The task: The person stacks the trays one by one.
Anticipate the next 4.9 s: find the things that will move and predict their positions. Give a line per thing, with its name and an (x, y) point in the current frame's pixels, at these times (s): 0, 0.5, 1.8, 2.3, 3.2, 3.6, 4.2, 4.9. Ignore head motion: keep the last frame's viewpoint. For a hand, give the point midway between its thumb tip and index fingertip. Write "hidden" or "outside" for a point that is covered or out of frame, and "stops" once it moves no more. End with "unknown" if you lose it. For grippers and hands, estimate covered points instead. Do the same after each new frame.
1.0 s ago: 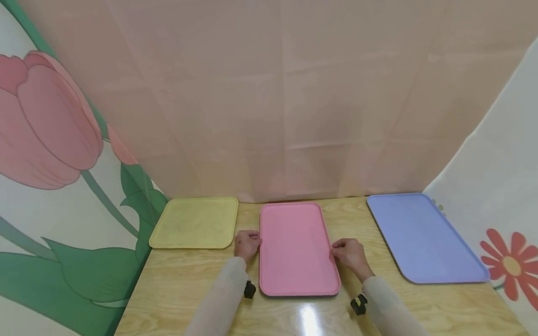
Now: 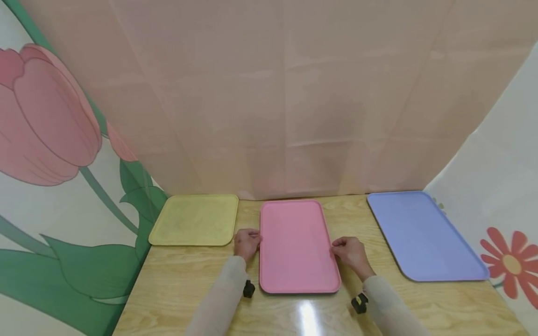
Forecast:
lavender-blue tray: (423, 233) (423, 233) (422, 234) (413, 236) (392, 240) (387, 242) (384, 242) (382, 243)
left hand: (271, 235) (271, 238) (272, 244) (272, 244) (272, 244) (272, 244) (272, 242) (303, 229)
right hand: (343, 249) (356, 235) (397, 236) (386, 238) (365, 244) (360, 245) (359, 245) (401, 231)

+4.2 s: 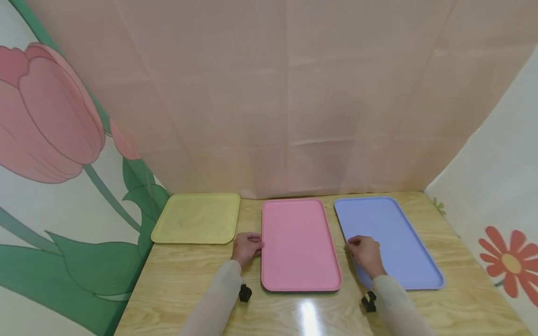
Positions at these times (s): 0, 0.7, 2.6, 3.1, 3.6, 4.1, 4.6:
lavender-blue tray: (385, 241) (383, 241) (380, 242) (382, 242) (380, 240) (377, 238) (370, 236)
left hand: (273, 240) (304, 228) (366, 261) (360, 254) (359, 251) (351, 246) (342, 243)
right hand: (360, 244) (402, 230) (429, 232) (431, 237) (429, 240) (425, 239) (417, 235)

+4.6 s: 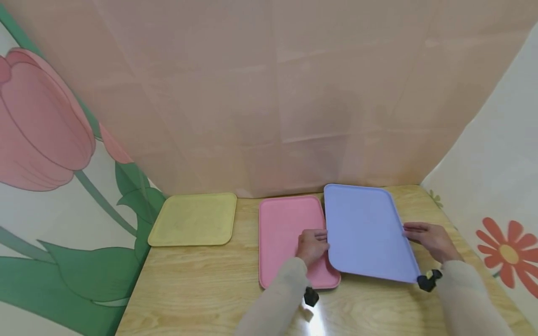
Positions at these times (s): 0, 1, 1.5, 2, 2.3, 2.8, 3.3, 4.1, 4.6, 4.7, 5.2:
lavender-blue tray: (367, 231) (350, 234) (337, 238) (325, 238) (317, 238) (306, 238) (301, 240) stops
left hand: (339, 240) (322, 244) (308, 251) (296, 253) (289, 255) (279, 255) (274, 257) (270, 257) (270, 257) (269, 257) (265, 255)
right hand: (414, 230) (396, 231) (383, 232) (369, 231) (361, 230) (349, 231) (343, 232) stops

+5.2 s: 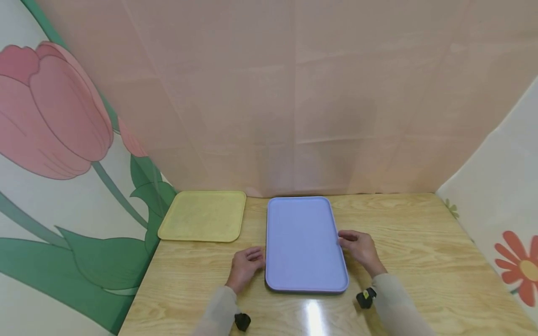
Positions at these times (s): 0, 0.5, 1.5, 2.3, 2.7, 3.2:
yellow tray: (204, 216) (204, 216) (205, 218) (211, 231) (211, 238) (211, 239)
left hand: (272, 255) (239, 240) (238, 246) (247, 264) (249, 271) unknown
right hand: (349, 237) (351, 233) (350, 232) (344, 230) (338, 229) unknown

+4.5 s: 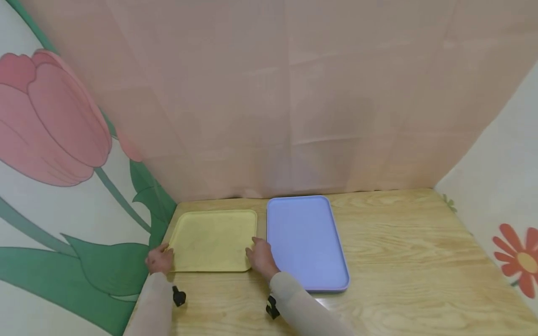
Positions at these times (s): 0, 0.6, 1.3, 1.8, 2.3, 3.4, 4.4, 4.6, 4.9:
yellow tray: (213, 240) (213, 240) (214, 236) (224, 230) (235, 228) (268, 229) (293, 234) stops
left hand: (177, 247) (176, 251) (174, 256) (183, 241) (193, 231) (226, 224) (250, 225) stops
right hand: (260, 245) (261, 247) (264, 239) (276, 233) (288, 238) (320, 247) (349, 253) (352, 255) (354, 252)

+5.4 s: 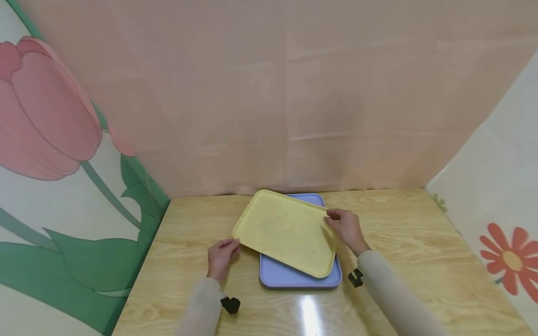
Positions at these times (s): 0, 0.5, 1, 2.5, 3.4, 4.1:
yellow tray: (287, 232) (287, 233) (286, 233) (292, 241) (296, 239) hidden
left hand: (247, 240) (269, 253) (272, 253) (262, 234) (269, 224) unknown
right hand: (337, 214) (326, 204) (324, 204) (335, 233) (342, 241) unknown

